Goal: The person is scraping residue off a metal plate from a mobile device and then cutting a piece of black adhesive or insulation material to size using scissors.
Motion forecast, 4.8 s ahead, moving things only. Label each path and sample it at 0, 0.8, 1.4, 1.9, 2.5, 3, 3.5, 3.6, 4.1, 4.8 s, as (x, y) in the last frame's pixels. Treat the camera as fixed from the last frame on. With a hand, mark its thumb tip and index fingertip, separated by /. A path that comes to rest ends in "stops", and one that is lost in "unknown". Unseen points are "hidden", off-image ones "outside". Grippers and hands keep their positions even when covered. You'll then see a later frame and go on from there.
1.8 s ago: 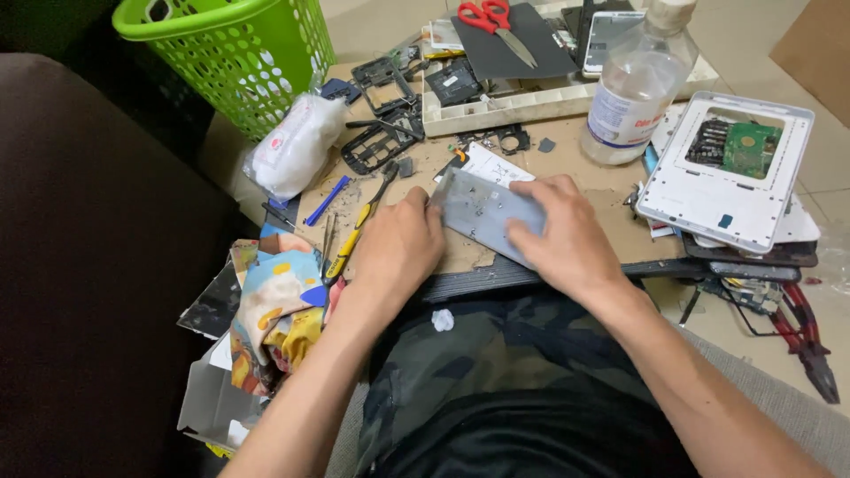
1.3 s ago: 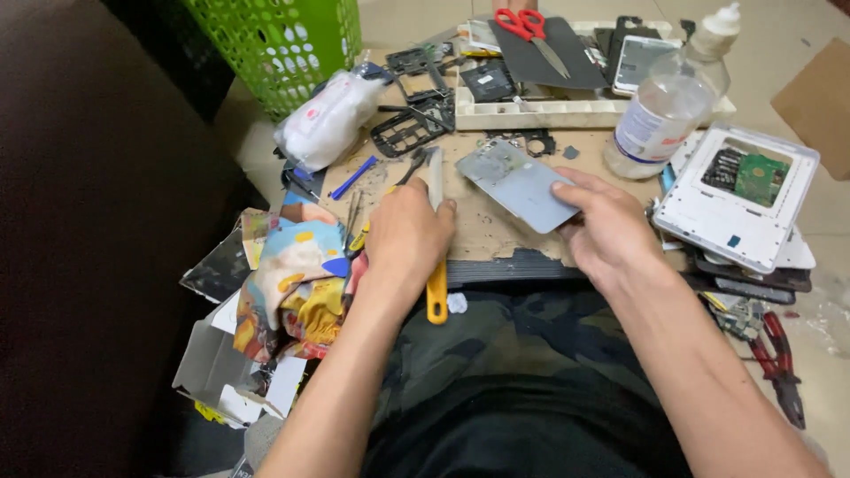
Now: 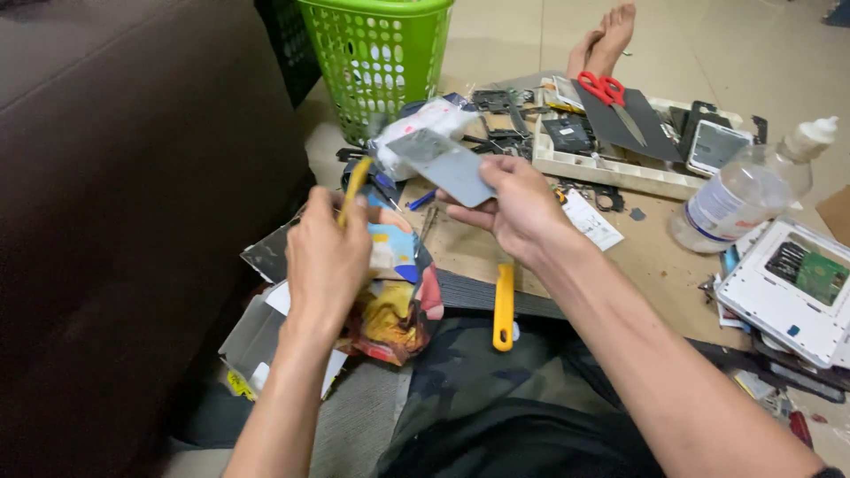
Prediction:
grey metal phone back plate: (445, 166) (402, 188) (486, 175) (620, 240) (591, 246) (595, 234) (590, 257) (587, 258) (598, 263) (609, 269)
yellow-handled knife: (505, 276) (505, 276) (505, 276) (505, 276) (505, 235) (518, 226) (515, 237) (522, 232) (542, 239) (496, 264)
yellow and black toothbrush: (352, 193) (348, 211) (394, 180) (455, 215) (468, 234) stops
left hand: (359, 204)/(350, 208) (335, 238)/(350, 213) (382, 208)/(390, 185) (451, 242)/(452, 219) (506, 256)/(490, 231) (508, 243)/(506, 228) (515, 253)/(508, 226) (519, 249)/(509, 218) (536, 246)/(516, 254) (553, 250)/(526, 254)
right hand: (486, 160)/(483, 158) (441, 163)/(440, 170) (534, 177)/(529, 182) (664, 247)/(669, 246) (584, 271)/(625, 242) (563, 243)/(602, 208) (559, 272)/(595, 228) (566, 277)/(594, 229) (575, 286)/(617, 240) (577, 289)/(621, 254)

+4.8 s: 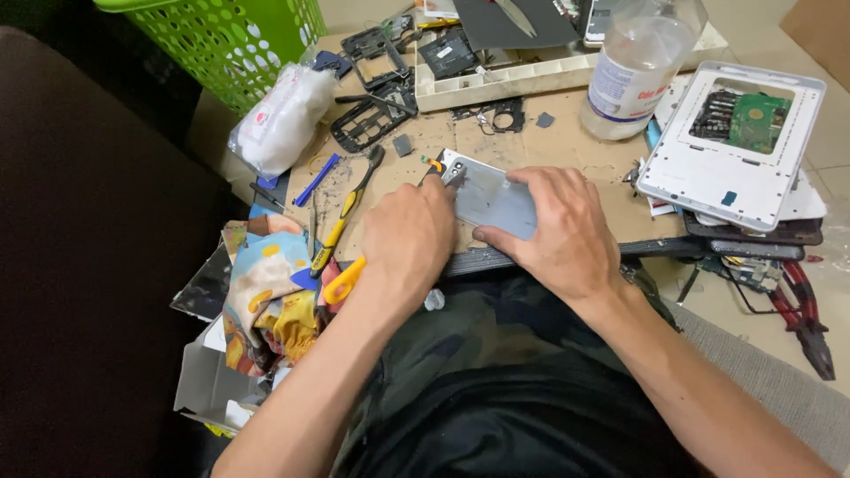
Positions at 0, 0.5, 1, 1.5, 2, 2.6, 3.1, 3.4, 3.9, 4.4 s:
yellow-handled knife: (392, 232) (388, 231) (431, 251) (460, 230) (454, 237) (452, 241) (449, 254) (450, 248) (458, 237) (430, 244)
left hand: (445, 195)/(425, 207) (440, 192)/(421, 203) (427, 171)/(444, 190) (434, 172)/(442, 179) (407, 151)/(412, 157) (407, 153)/(411, 160) (347, 131)/(356, 138) (220, 171)/(230, 171) (311, 171)/(289, 165) (405, 188)/(409, 198)
right hand: (476, 231)/(510, 177) (478, 232)/(508, 180) (478, 206)/(504, 174) (466, 228)/(480, 268) (469, 230)/(473, 265) (462, 238)/(470, 269) (462, 253)/(468, 279) (463, 244)/(468, 275) (469, 233)/(460, 264) (486, 212)/(513, 172)

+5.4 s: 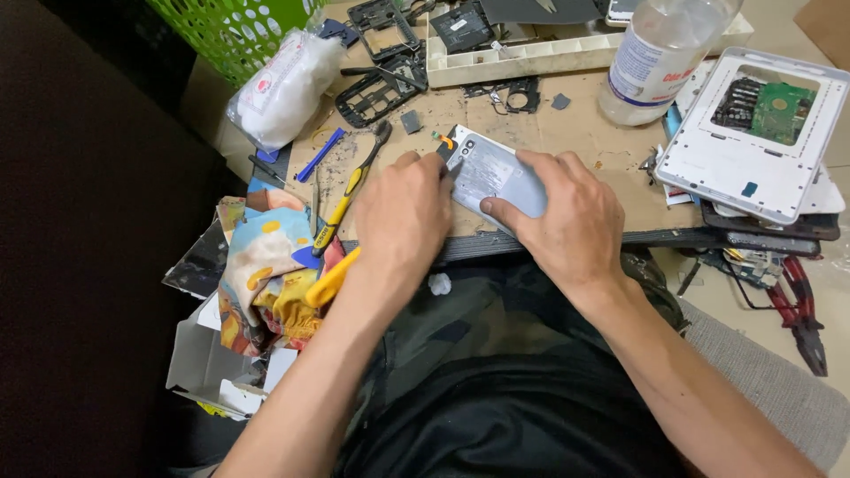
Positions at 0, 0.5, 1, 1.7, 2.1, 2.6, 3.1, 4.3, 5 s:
yellow-handled knife: (385, 235) (401, 235) (403, 213) (412, 218) (406, 220) (411, 229) (405, 223) (412, 234) (424, 233)
left hand: (442, 183)/(438, 178) (466, 183)/(463, 184) (462, 165)/(459, 164) (482, 176)/(478, 170) (474, 175)/(471, 171) (476, 188)/(477, 182) (463, 177)/(464, 174) (480, 213)/(474, 182) (487, 189)/(485, 182)
right hand: (490, 205)/(521, 156) (489, 205)/(521, 154) (492, 206)/(522, 159) (494, 206)/(522, 160) (493, 206)/(522, 161) (488, 230)/(521, 161) (487, 226)/(522, 161) (487, 227)/(524, 157) (500, 228)/(547, 130)

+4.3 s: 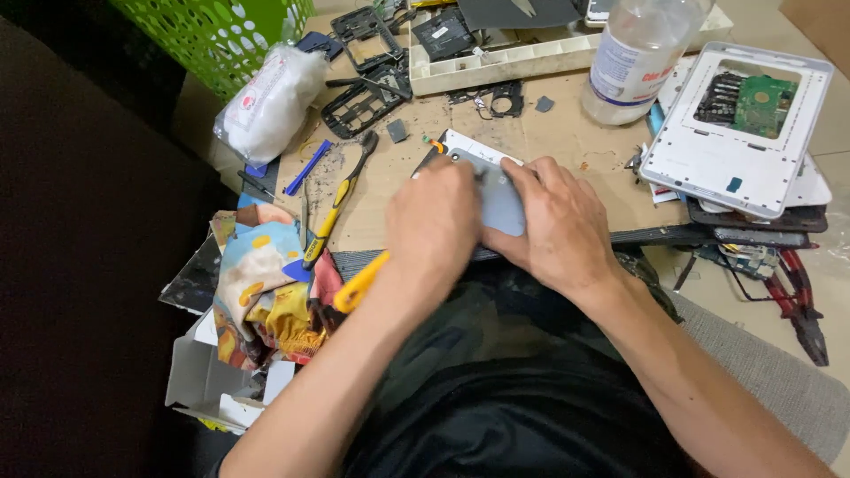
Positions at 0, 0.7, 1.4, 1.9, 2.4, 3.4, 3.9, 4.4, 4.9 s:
yellow-handled knife: (402, 242) (414, 240) (421, 236) (421, 237) (420, 226) (421, 207) (418, 212) (416, 213) (486, 173)
left hand: (469, 218)/(462, 188) (474, 194)/(472, 187) (484, 184)/(480, 178) (480, 185)/(476, 181) (483, 182)/(485, 178) (480, 179)/(480, 177) (474, 176)/(476, 166) (477, 177)/(466, 187) (481, 173)/(477, 178)
right hand: (476, 232)/(509, 160) (489, 232)/(530, 133) (495, 232)/(532, 131) (493, 233)/(532, 132) (486, 233)/(534, 134) (475, 232)/(535, 135) stops

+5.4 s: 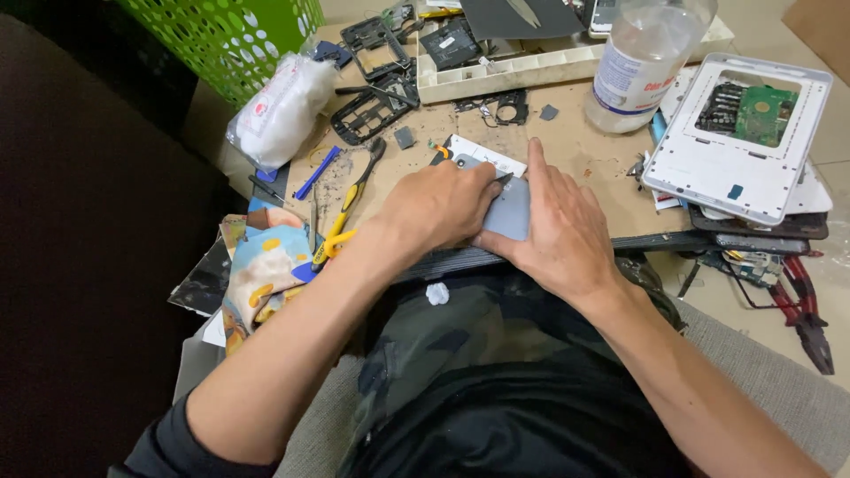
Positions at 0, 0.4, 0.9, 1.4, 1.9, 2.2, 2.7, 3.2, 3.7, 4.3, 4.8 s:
yellow-handled knife: (417, 212) (418, 219) (414, 219) (412, 214) (415, 220) (419, 228) (503, 179) (418, 225) (420, 235) stops

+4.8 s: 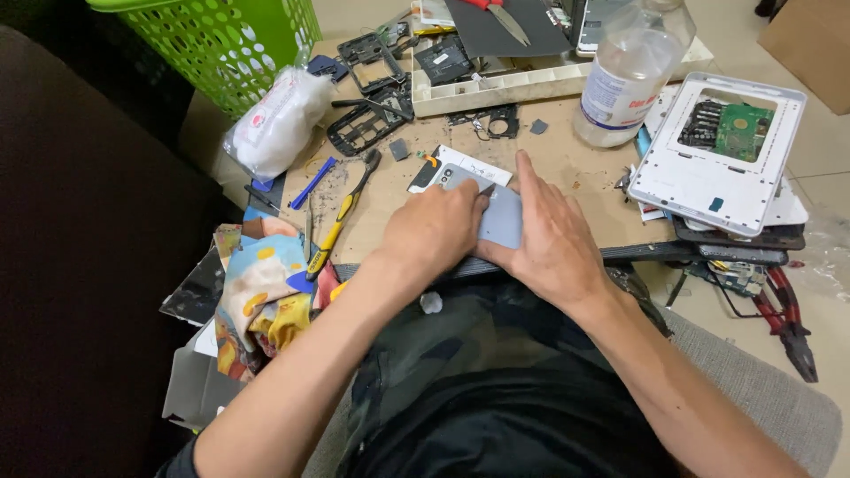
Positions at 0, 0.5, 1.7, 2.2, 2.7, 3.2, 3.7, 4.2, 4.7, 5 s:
yellow-handled knife: (412, 242) (484, 190) (486, 188) (425, 241) (419, 241) (470, 182) (417, 244) (421, 248) stops
left hand: (478, 202)/(466, 210) (476, 197)/(468, 207) (485, 199)/(471, 208) (490, 214)/(484, 216) (484, 202)/(472, 208) (468, 189)/(465, 196) (444, 185)/(444, 183) (448, 189)/(449, 185) stops
right hand: (478, 247)/(523, 153) (474, 246)/(523, 155) (485, 246)/(522, 152) (487, 247)/(521, 152) (488, 249)/(520, 150) (486, 223)/(498, 185) (511, 194)/(501, 183) (503, 197)/(497, 192) (494, 190)/(507, 186) (503, 195)/(503, 188)

